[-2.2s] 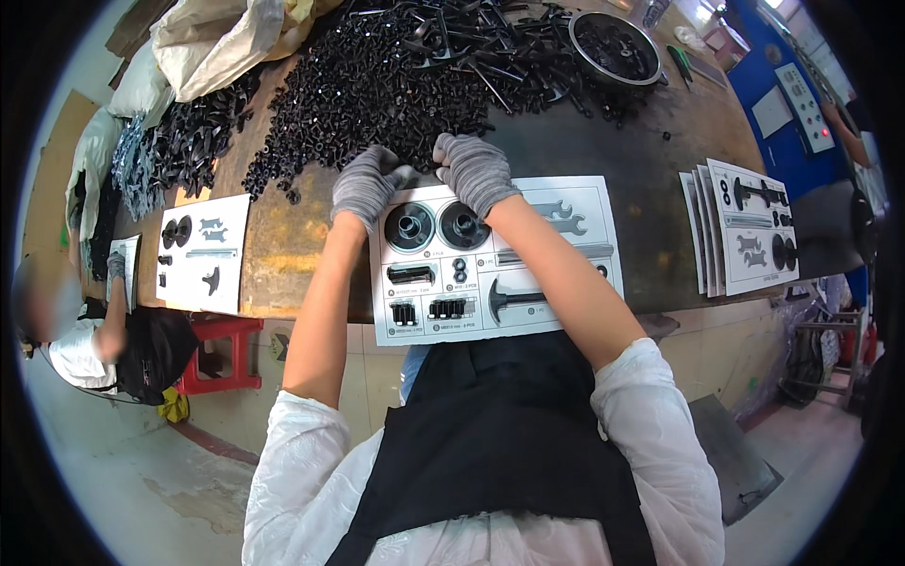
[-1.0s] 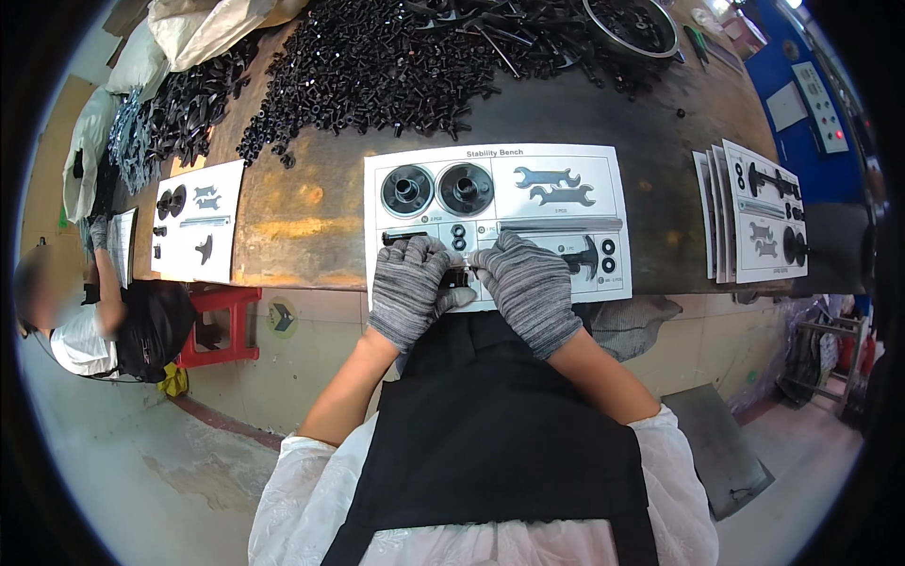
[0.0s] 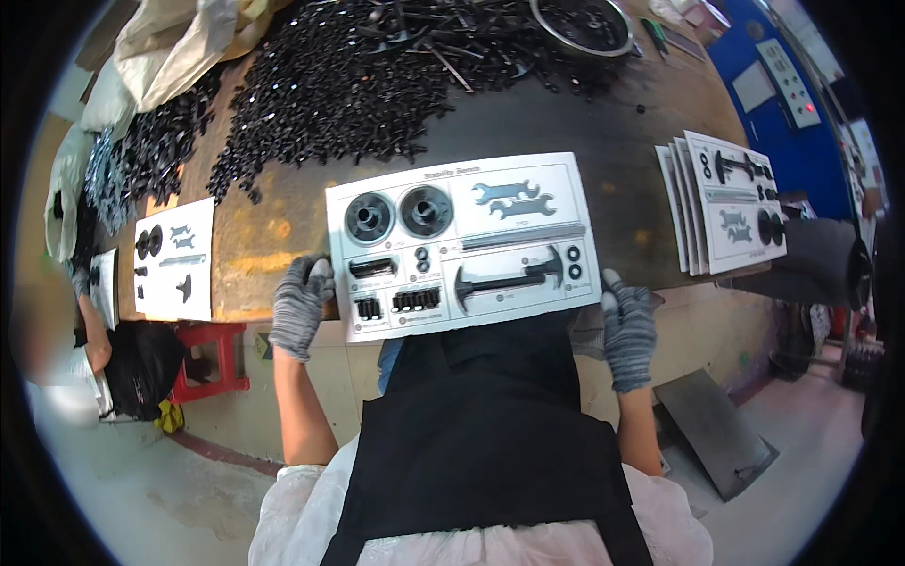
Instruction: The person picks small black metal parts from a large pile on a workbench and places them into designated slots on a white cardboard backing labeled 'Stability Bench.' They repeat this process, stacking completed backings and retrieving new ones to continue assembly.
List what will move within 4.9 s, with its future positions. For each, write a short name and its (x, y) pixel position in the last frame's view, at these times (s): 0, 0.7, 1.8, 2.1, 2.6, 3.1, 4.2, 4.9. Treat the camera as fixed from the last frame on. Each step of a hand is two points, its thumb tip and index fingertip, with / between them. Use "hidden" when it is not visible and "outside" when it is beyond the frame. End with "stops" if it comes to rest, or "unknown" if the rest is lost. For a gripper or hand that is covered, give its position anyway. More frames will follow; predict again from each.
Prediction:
white Stability Bench parts card: (464, 245) (518, 230) (725, 204) (731, 205) (746, 198) stops
white Stability Bench parts card: (172, 260) (172, 260) (172, 260) (172, 260) (172, 260) (174, 268) (179, 268) (245, 280)
left hand: (318, 262)/(320, 259) (344, 259)/(342, 236) (696, 209)/(690, 195) (700, 212)/(694, 198) (466, 191)/(467, 180) (166, 314)/(169, 315) (203, 320)/(181, 327) (303, 348)/(272, 338)
right hand: (606, 292)/(608, 272) (650, 298)/(646, 280) (794, 246)/(796, 241) (796, 263)/(799, 259) (688, 266)/(693, 252) (483, 264)/(466, 260) (453, 298)/(439, 303) (341, 364)/(336, 352)

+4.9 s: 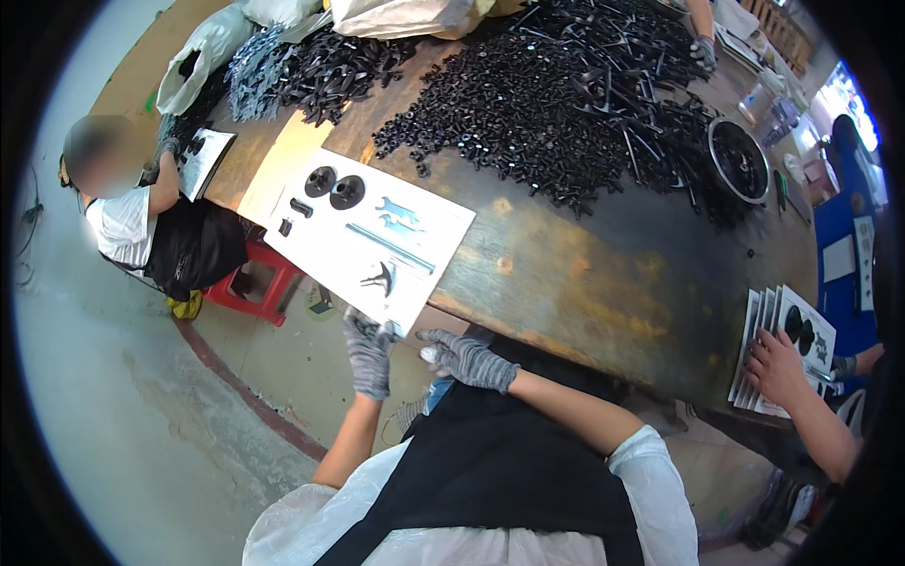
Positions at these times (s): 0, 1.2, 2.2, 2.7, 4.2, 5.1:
white Stability Bench parts card: (368, 238) (597, 303) (564, 297) (568, 298) (579, 301) (579, 301)
long black T-shaped part: hidden (651, 163) (617, 148) (649, 178) (590, 353) (590, 353)
left hand: (389, 325)/(362, 301) (571, 408)/(578, 402) (455, 252)/(446, 253) (454, 248)/(454, 253) (456, 246)/(456, 230) (409, 234)/(394, 235)
right hand: (424, 355)/(418, 343) (648, 378)/(652, 366) (621, 173)/(635, 161) (647, 208)/(654, 206) (711, 162)/(716, 161) (715, 151)/(716, 146)

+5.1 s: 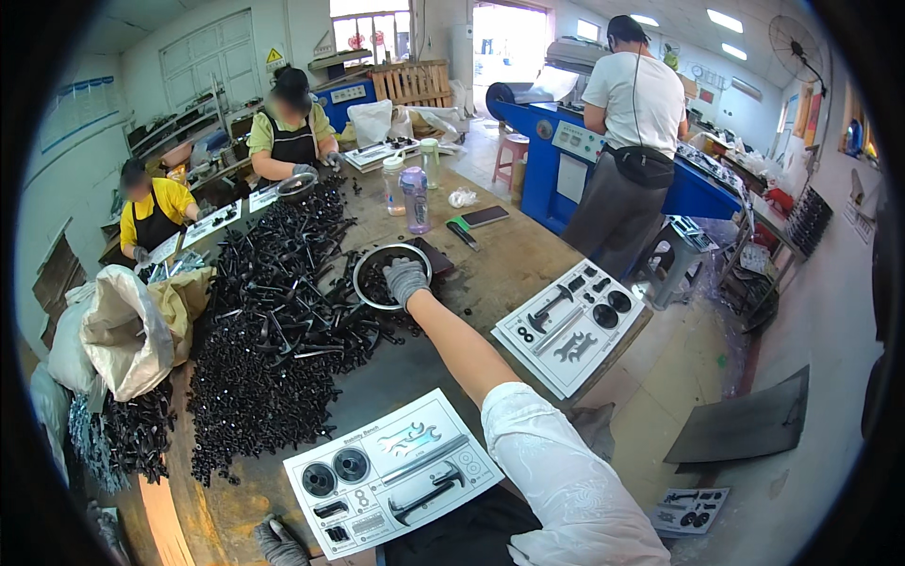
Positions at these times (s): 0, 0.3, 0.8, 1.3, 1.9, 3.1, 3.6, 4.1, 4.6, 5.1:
pair of black washers: hidden hidden (414, 279) (476, 458) stops
left hand: (274, 519)/(268, 526) (274, 519)/(272, 533) (277, 517)/(278, 517) (270, 524)/(269, 522) (271, 523)/(270, 519) (269, 521)/(269, 519) (241, 491)/(233, 487) (247, 487)/(243, 493) (234, 482)/(235, 494) (258, 495)/(253, 491)
right hand: (392, 278)/(391, 272) (400, 282)/(401, 282) (410, 277)/(408, 268) (483, 460)/(487, 453) (423, 326)/(423, 312) (484, 470)/(478, 454) (496, 413)/(488, 407) (493, 410)/(487, 406) (491, 412)/(485, 408) (487, 414)/(479, 410)

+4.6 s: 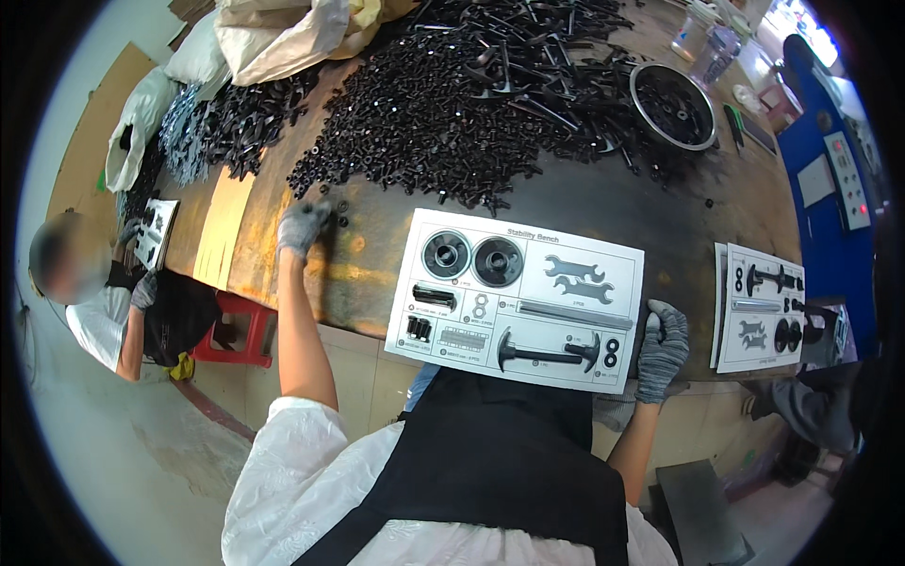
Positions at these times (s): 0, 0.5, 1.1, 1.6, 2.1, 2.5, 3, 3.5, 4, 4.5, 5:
pair of black nuts: (325, 211) (344, 229) (347, 235) (476, 300) stops
short black bolt: hidden hidden hidden hidden hidden hidden hidden (438, 193) (449, 332) stops
short black bolt: hidden hidden hidden hidden hidden hidden hidden (498, 196) (462, 324) (455, 335) (452, 336)
left hand: (329, 205)/(321, 218) (348, 232)/(346, 224) (354, 237)/(349, 228) (467, 315)/(481, 288) (477, 321)/(489, 297) (393, 290)/(411, 276) (421, 307)/(420, 287) (442, 201)/(429, 190) (448, 351)/(444, 334) (449, 352)/(439, 335) (474, 199)/(478, 185)
right hand: (656, 315)/(654, 306) (652, 314)/(650, 303) (652, 315)/(651, 305) (654, 315)/(653, 305) (654, 315)/(653, 304) (655, 316)/(653, 303) (656, 315)/(654, 302) (508, 202)/(503, 187) (467, 320)/(470, 310) (453, 334)/(465, 329) (495, 199)/(507, 183)

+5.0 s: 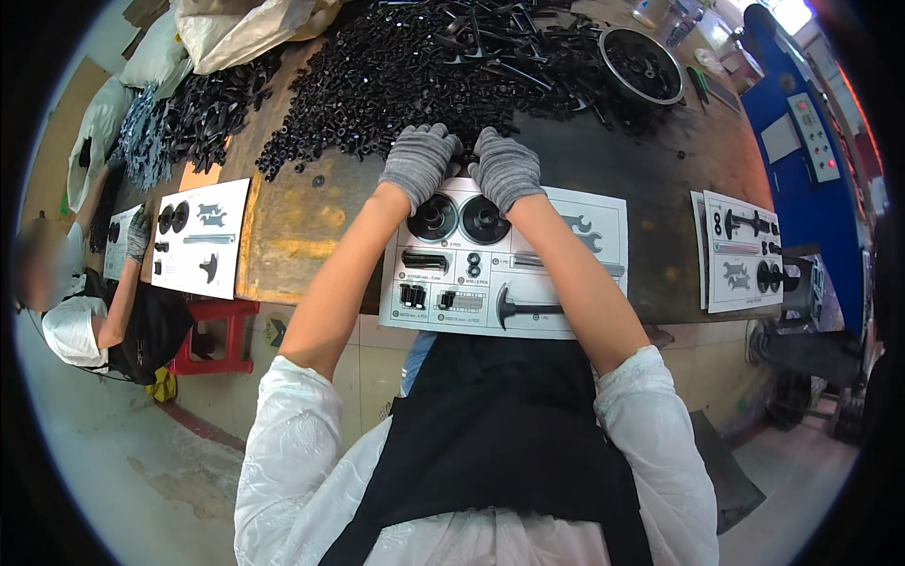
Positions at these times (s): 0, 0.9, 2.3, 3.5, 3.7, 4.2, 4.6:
short black bolt: (455, 150) (460, 299) (454, 302) stops
short black bolt: (474, 153) (477, 279) (460, 303) stops
short black bolt: hidden hidden (444, 183) (466, 303) stops
short black bolt: hidden hidden (479, 178) (473, 304) stops
short black bolt: hidden hidden hidden (441, 158) (439, 149) (475, 312) (467, 307)
short black bolt: hidden hidden hidden (477, 158) (465, 154) (487, 249) (477, 306)
left hand: (452, 163)/(455, 150) (461, 325)/(462, 305) (442, 199)/(439, 185) (432, 190)/(438, 171) (432, 168)/(438, 154) (475, 322)/(473, 308) (476, 322)/(466, 292)
right hand: (474, 162)/(484, 146) (481, 284)/(486, 276) (474, 188)/(487, 176) (474, 177)/(486, 157) (462, 163)/(482, 142) (497, 258)/(499, 244) (492, 307)/(493, 281)

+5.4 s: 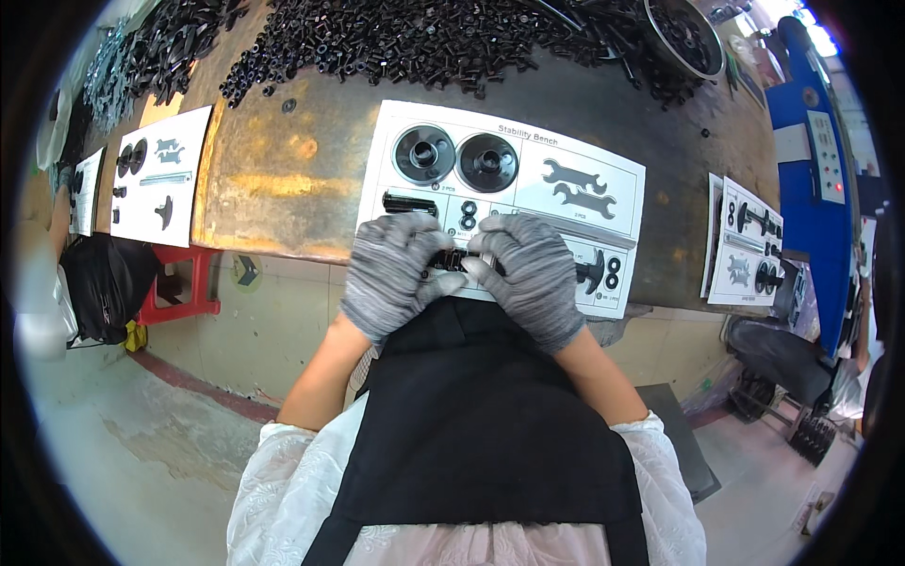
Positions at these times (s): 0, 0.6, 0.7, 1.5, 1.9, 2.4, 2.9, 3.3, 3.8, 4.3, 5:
white Stability Bench parts card: (501, 209) (505, 216) (509, 216) (728, 233) (737, 242) (755, 247) stops
white Stability Bench parts card: (157, 178) (157, 178) (157, 178) (157, 178) (157, 178) (157, 178) (159, 176) (181, 188) (270, 212) (452, 204) (517, 206)
left hand: (447, 268)/(437, 232) (345, 187)/(350, 175) (346, 195)/(348, 177) (676, 200)/(676, 182) (706, 233)/(706, 217) (464, 101)/(456, 89) (162, 223)/(161, 216) (181, 236)/(171, 238) (288, 274)/(265, 272) (428, 314)/(426, 293) (358, 256)/(361, 228)
right hand: (481, 260)/(488, 242) (611, 309)/(620, 288) (609, 305)/(618, 284) (769, 300)/(775, 295) (771, 298)/(776, 297) (760, 344)/(767, 340) (736, 249)/(743, 239) (433, 181)/(416, 168) (366, 292)/(358, 291) (569, 298)/(548, 297) (462, 292)/(456, 257)

